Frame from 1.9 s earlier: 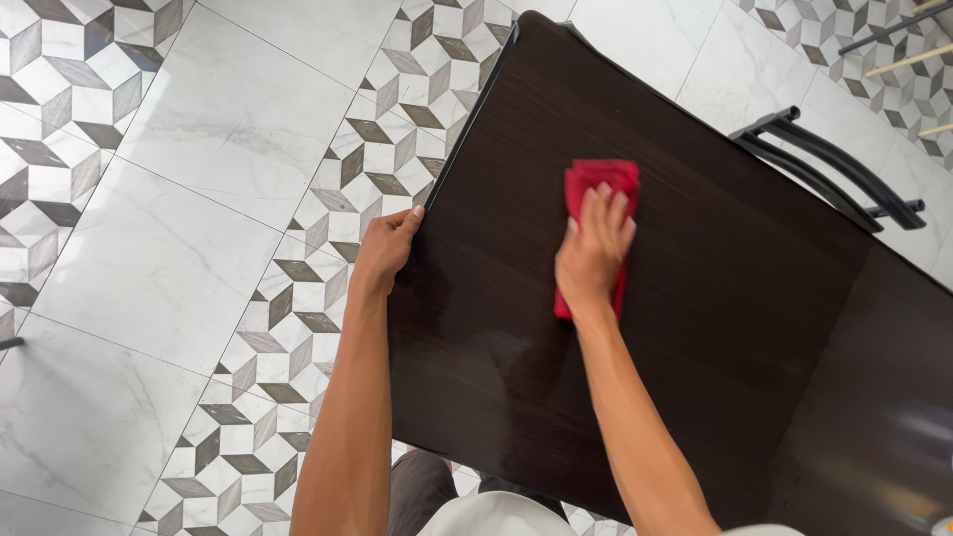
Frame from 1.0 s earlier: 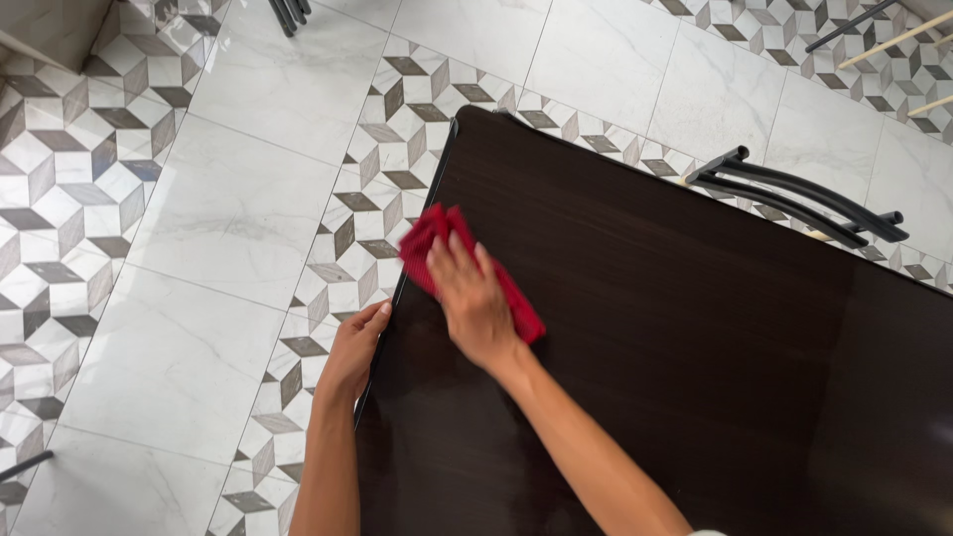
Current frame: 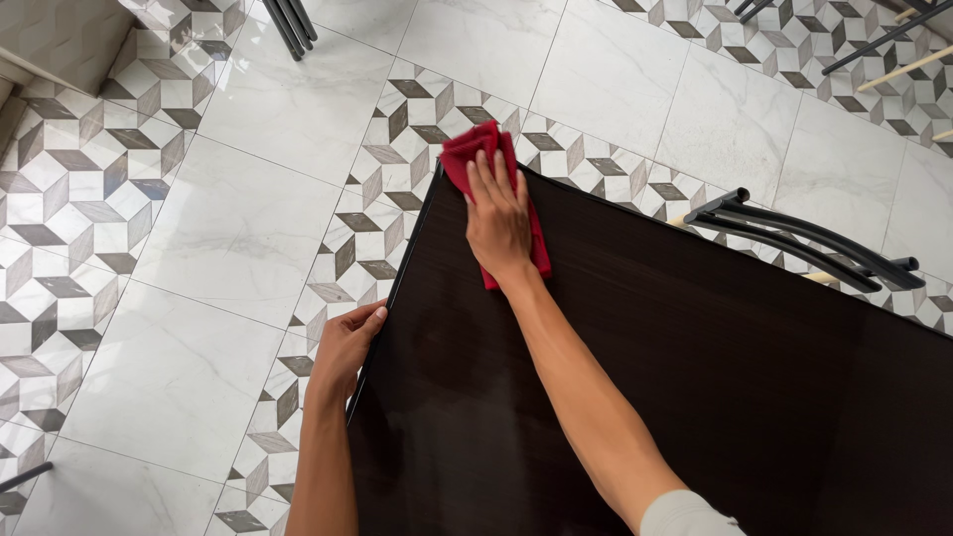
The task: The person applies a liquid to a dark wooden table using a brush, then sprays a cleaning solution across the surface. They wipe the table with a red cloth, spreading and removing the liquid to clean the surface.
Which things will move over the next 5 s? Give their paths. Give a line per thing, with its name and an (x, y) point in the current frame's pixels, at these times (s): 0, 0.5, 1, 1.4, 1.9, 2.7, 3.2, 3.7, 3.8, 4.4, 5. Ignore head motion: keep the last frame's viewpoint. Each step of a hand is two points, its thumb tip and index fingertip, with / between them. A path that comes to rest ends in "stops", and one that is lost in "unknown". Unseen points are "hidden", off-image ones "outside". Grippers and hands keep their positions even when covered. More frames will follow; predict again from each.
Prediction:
red cloth: (496, 205) (492, 182) (730, 318) (819, 334) (748, 289) (425, 363) (497, 196) (368, 530) (371, 517) (438, 336) (458, 351)
left hand: (383, 310)/(390, 303) (384, 306)/(392, 300) (387, 299)/(394, 293) (384, 304)/(390, 296) (373, 311)/(379, 304) (338, 321)/(360, 314) (297, 459)/(327, 465) (259, 482)/(321, 473) (260, 481)/(321, 474) (269, 475)/(323, 471) (264, 452)/(310, 451)
right hand: (469, 197)/(471, 160) (461, 176)/(461, 140) (722, 302)/(738, 276) (818, 313)/(839, 297) (733, 270)/(752, 245) (405, 382)/(378, 362) (473, 199)/(464, 169) outside outside/(331, 525) (413, 345)/(396, 319) (436, 349)/(422, 323)

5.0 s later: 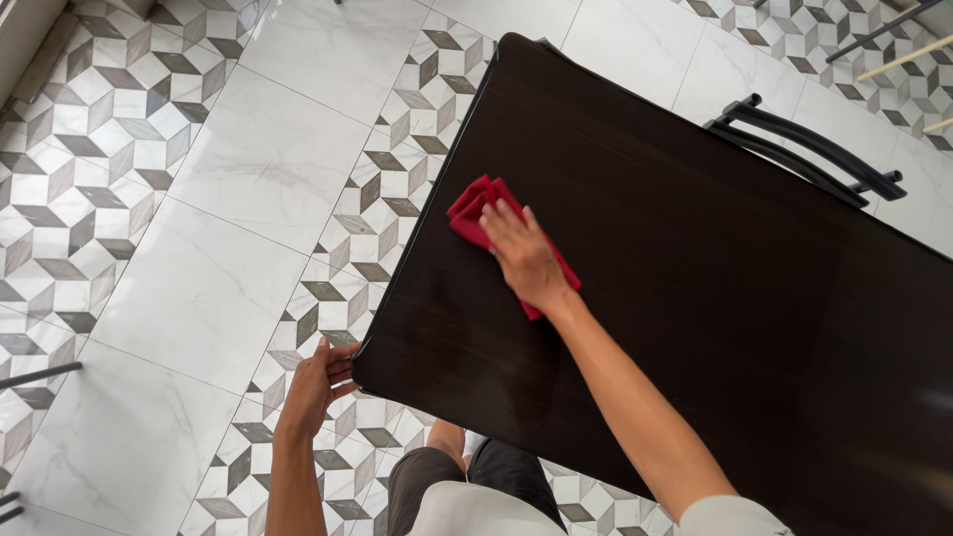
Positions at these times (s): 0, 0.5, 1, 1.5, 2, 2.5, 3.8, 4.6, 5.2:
red cloth: (514, 246) (468, 381) (477, 359) (467, 316) (441, 343) (448, 342) (543, 138) (504, 216) (465, 322)
left hand: (321, 336)/(359, 347) (331, 318)/(358, 325) (407, 388)/(424, 351) (432, 328)/(446, 311) (402, 370)/(414, 342) (443, 337)/(459, 300) (544, 125)/(561, 95) (504, 210)/(516, 176) (464, 315)/(479, 277)
right hand: (493, 245)/(482, 216) (444, 398)/(426, 373) (483, 408)/(482, 375) (515, 350)/(498, 327) (448, 398)/(447, 365) (447, 343)/(468, 307) (546, 137)/(564, 107) (505, 216)/(526, 185) (466, 321)/(488, 287)

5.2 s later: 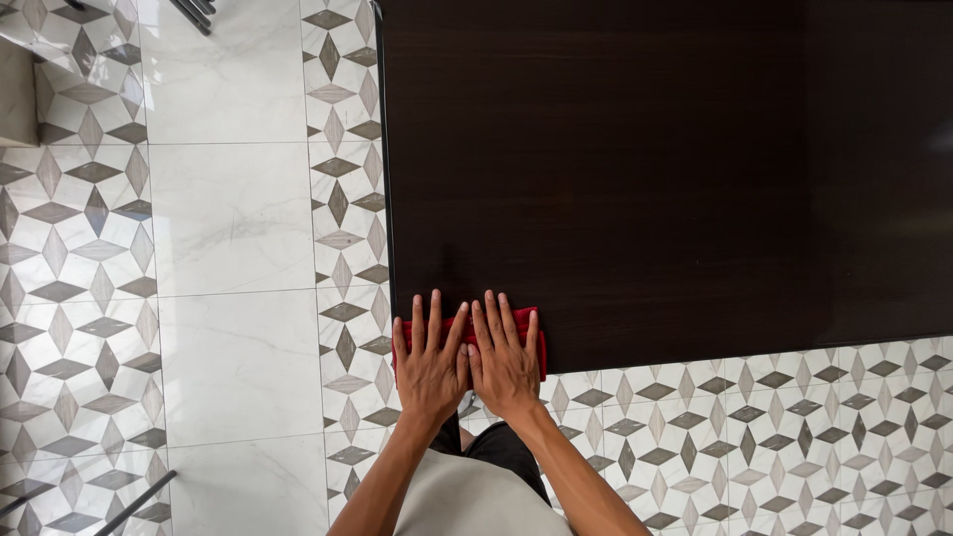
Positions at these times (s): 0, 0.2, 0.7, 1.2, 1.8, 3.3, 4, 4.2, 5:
red cloth: (469, 348) (474, 304) (487, 123) (489, 85) (510, 339) (552, 90) (559, 346) (566, 386) (590, 157)
left hand: (465, 344)/(462, 301) (470, 295)/(470, 253) (484, 110)/(485, 69) (486, 75)/(487, 32) (507, 339)/(504, 298) (553, 78)/(557, 34) (556, 351)/(554, 309) (563, 387)/(562, 346) (590, 144)/(595, 102)
right hand: (471, 345)/(477, 302) (475, 298)/(485, 257) (491, 119)/(500, 77) (493, 83)/(502, 40) (512, 337)/(519, 295) (558, 85)/(567, 41) (558, 347)/(566, 305) (566, 385)/(573, 345) (591, 153)/(605, 111)

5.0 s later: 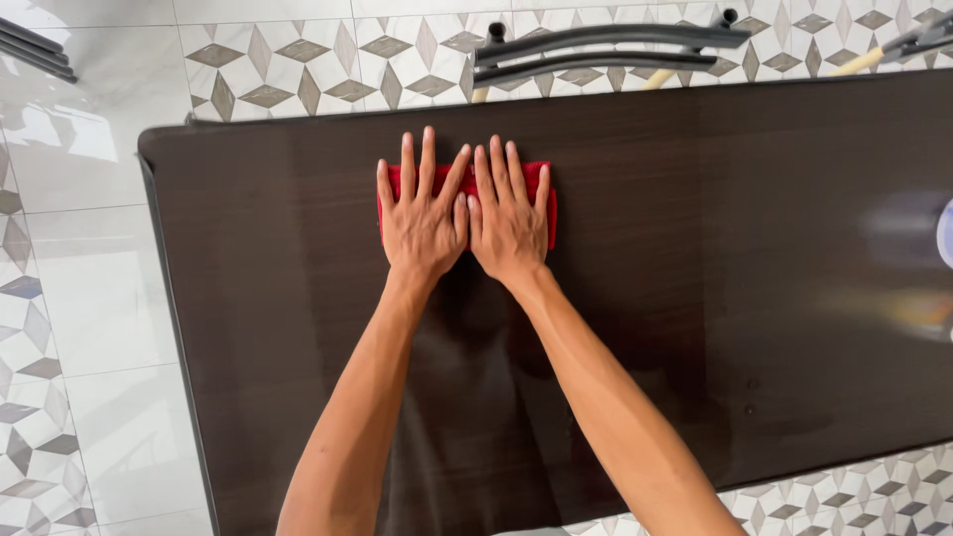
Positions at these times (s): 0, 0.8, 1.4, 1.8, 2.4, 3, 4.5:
red cloth: (468, 207) (476, 269) (512, 479) (514, 355) (521, 132) (547, 288) (597, 157)
left hand: (463, 194)/(464, 143) (473, 264)/(468, 217) (509, 476)/(505, 432) (510, 349)/(509, 304) (520, 122)/(523, 73) (545, 284)/(542, 240) (600, 144)/(604, 98)
right hand: (471, 200)/(482, 149) (478, 265)/(485, 216) (513, 471)/(519, 426) (515, 348)/(524, 301) (528, 125)/(536, 72) (548, 283)/(557, 236) (604, 151)/(615, 101)

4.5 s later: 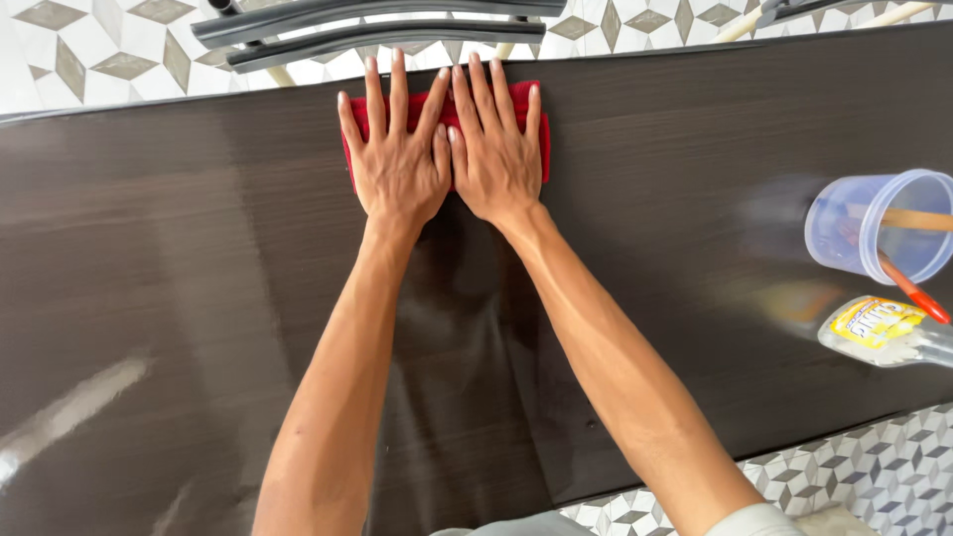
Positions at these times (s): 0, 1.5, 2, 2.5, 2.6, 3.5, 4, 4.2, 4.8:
red cloth: (445, 138) (494, 481) (467, 295) (445, 114) (445, 111) (514, 482) (513, 510) (498, 477) (455, 179)
left hand: (443, 124)/(444, 68) (490, 478)/(488, 436) (463, 287)/(459, 239) (440, 97)/(439, 40) (440, 96)/(439, 39) (510, 480)/(504, 437) (506, 508)/(503, 466) (492, 472)/(489, 427) (451, 163)/(450, 108)
right hand: (454, 130)/(462, 71) (496, 473)/(502, 426) (469, 287)/(477, 234) (453, 102)/(457, 41) (452, 99)/(457, 38) (517, 475)/(524, 425) (514, 498)/(519, 451) (499, 462)/(506, 413) (460, 167)/(470, 106)

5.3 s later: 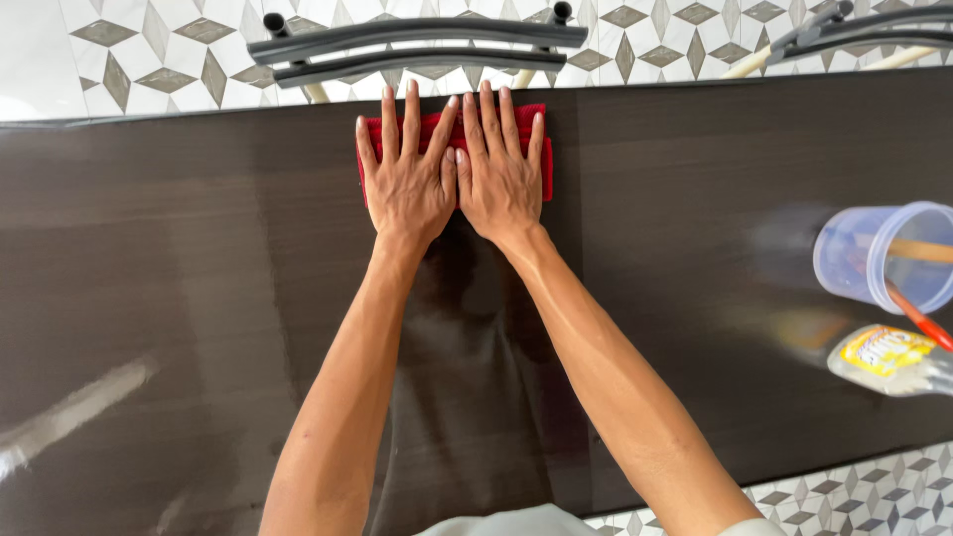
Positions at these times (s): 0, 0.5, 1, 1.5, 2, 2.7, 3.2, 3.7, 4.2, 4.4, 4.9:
red cloth: (456, 156) (441, 389) (433, 487) (398, 301) (382, 140) (348, 399) (354, 518) (297, 347) (276, 149) (269, 162) (239, 413)
left hand: (451, 148)/(450, 97) (435, 386)/(432, 339) (427, 486)/(425, 441) (391, 288)/(387, 239) (374, 127)/(371, 72) (343, 396)/(337, 348) (340, 513)/(334, 467) (284, 337)/(273, 286) (261, 134)/(252, 73) (257, 154)/(245, 91) (229, 409)/(214, 358)
right hand: (460, 151)/(471, 97) (443, 384)/(454, 333) (436, 476)/(442, 429) (401, 288)/(409, 235) (387, 129)/(394, 70) (352, 393)/(362, 341) (357, 506)/(363, 458) (300, 336)/(306, 281) (282, 140)/(287, 75) (275, 155)/(280, 89) (246, 406)/(250, 349)

